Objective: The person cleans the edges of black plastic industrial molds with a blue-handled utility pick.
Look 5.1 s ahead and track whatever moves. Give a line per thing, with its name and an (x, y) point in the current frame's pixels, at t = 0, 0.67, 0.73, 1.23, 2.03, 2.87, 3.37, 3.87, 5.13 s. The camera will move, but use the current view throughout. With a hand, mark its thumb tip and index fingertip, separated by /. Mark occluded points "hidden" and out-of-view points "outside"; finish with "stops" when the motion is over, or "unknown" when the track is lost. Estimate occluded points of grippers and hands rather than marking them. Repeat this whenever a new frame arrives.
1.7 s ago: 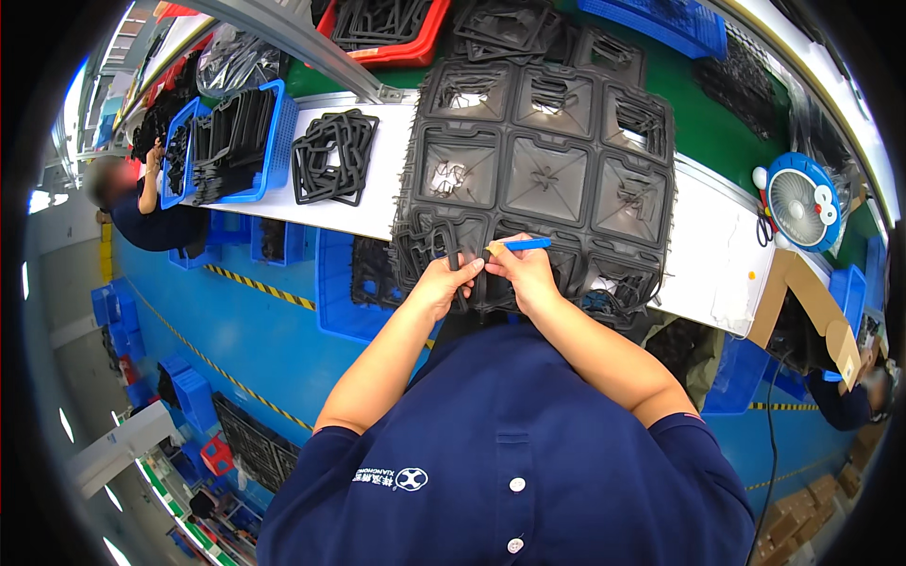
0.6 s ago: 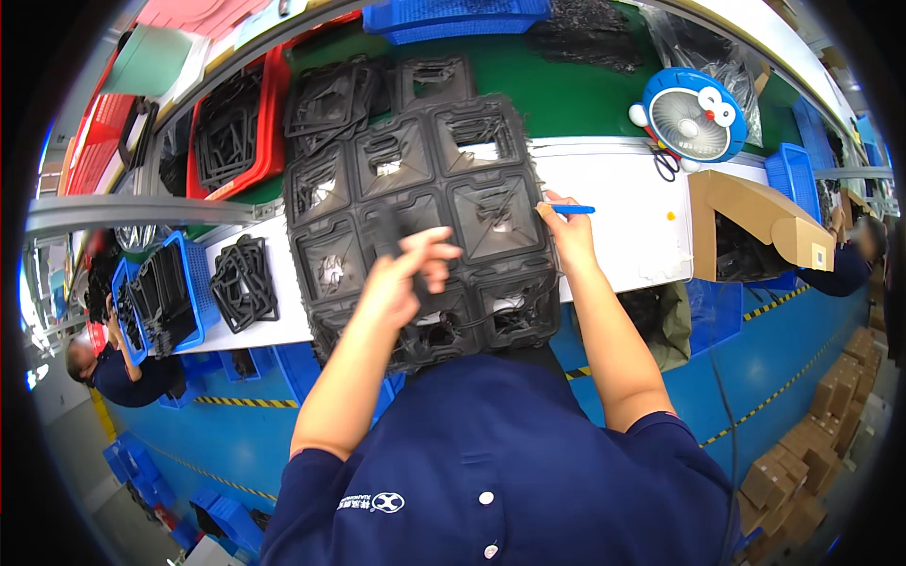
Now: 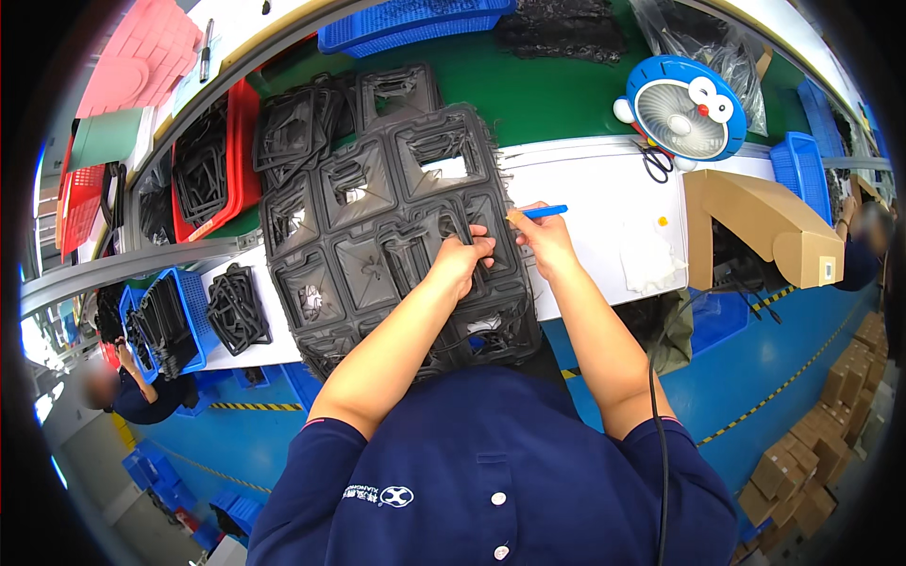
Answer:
blue-handled utility pick: (541, 212) (544, 211) (543, 212) (544, 220) (545, 225) (550, 222) (521, 230) (452, 227) (389, 257)
thick bunch of black rubber frames: (429, 252) (437, 248) (438, 247) (439, 248) (436, 250) (452, 244) (214, 342) (359, 267) (250, 346)
left hand: (490, 241)/(488, 231) (504, 242)/(499, 239) (504, 242)/(497, 242) (495, 231)/(497, 245) (500, 239)/(497, 240) (472, 240)/(473, 236) (233, 317)/(232, 295) (407, 247)/(406, 240) (272, 325)/(269, 319)
right hand: (512, 213)/(516, 214) (513, 213)/(515, 213) (511, 214)/(515, 213) (514, 222)/(519, 221) (514, 227)/(518, 227) (529, 223)/(537, 225) (501, 222)/(508, 219) (422, 232)/(428, 231) (365, 271)/(372, 266)

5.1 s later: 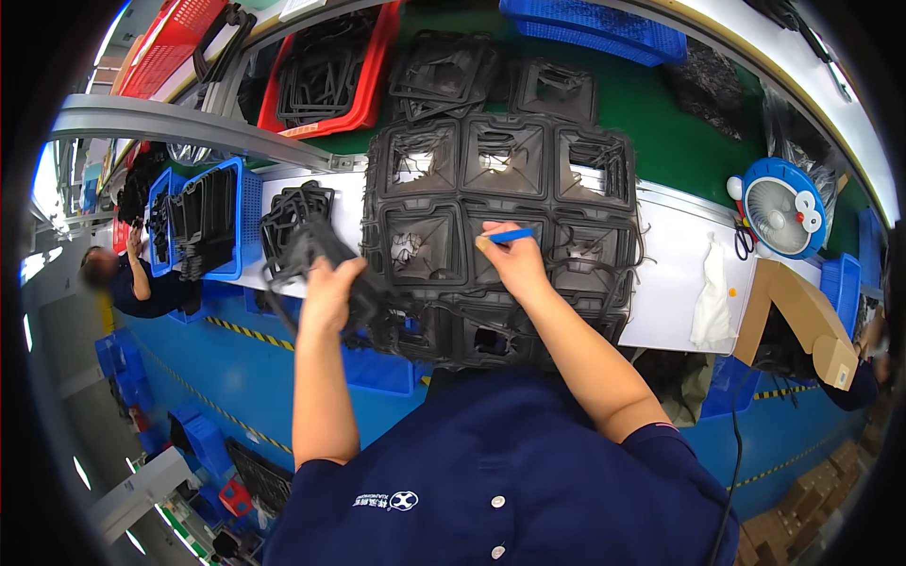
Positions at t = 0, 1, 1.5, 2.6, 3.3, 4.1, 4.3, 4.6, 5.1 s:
blue-handled utility pick: (508, 236) (497, 227) (510, 238) (541, 284) (649, 275) (665, 193) (664, 198) (657, 201) (671, 187)
thick bunch of black rubber frames: (326, 276) (417, 242) (259, 245) (427, 82) (532, 77) stops
thin bunch of black rubber frames: (592, 168) (592, 168) (592, 168) (592, 168) (592, 168) (590, 171) (589, 173) (588, 174) (475, 158)
left hand: (360, 261)/(355, 254) (466, 242)/(452, 240) (214, 261)/(230, 232) (410, 66)/(416, 62) (593, 128)/(586, 123) (630, 196)/(622, 196) (626, 198)/(619, 198) (626, 201)/(619, 201) (389, 136)/(413, 137)
right hand: (480, 241)/(486, 239) (469, 230)/(476, 231) (500, 239)/(508, 238) (531, 282)/(538, 276) (630, 261)/(632, 259) (640, 183)/(640, 185) (637, 188)/(639, 191) (634, 193)/(637, 196) (665, 183)/(670, 186)

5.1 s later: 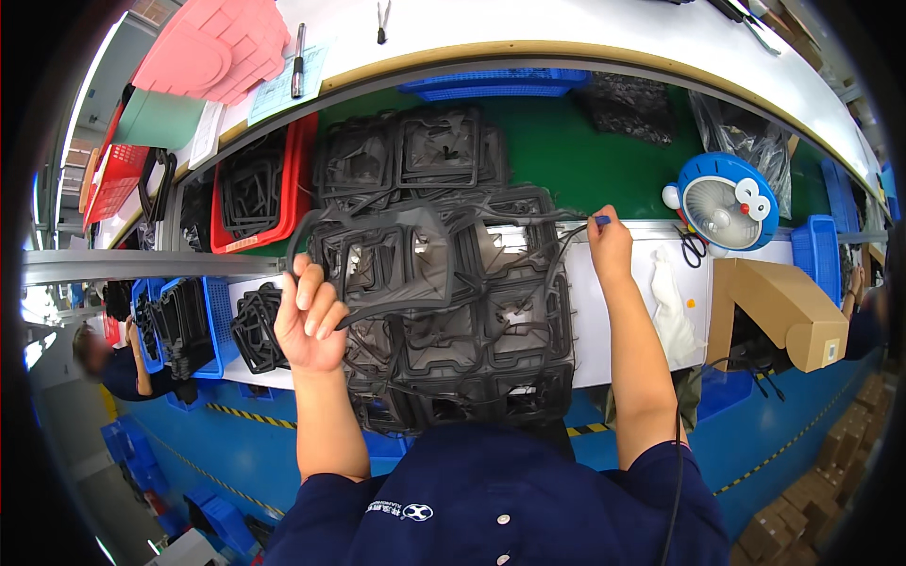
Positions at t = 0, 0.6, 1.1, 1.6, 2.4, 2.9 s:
blue-handled utility pick: (600, 221) (554, 228) (542, 225) (550, 235) (513, 230) (529, 246)
thin bunch of black rubber frames: (377, 262) (421, 252) (453, 245) (439, 267) (421, 255) (435, 261)
left hand: (290, 271)/(306, 270) (401, 257)/(417, 238) (499, 242)/(498, 242) (442, 247)/(447, 240) (456, 249)/(461, 240) (494, 264)/(485, 262)
right hand: (593, 218)/(599, 219) (530, 229)/(537, 229) (512, 226)/(518, 226) (536, 234)/(542, 236) (487, 233)/(493, 233) (498, 245)/(503, 244)

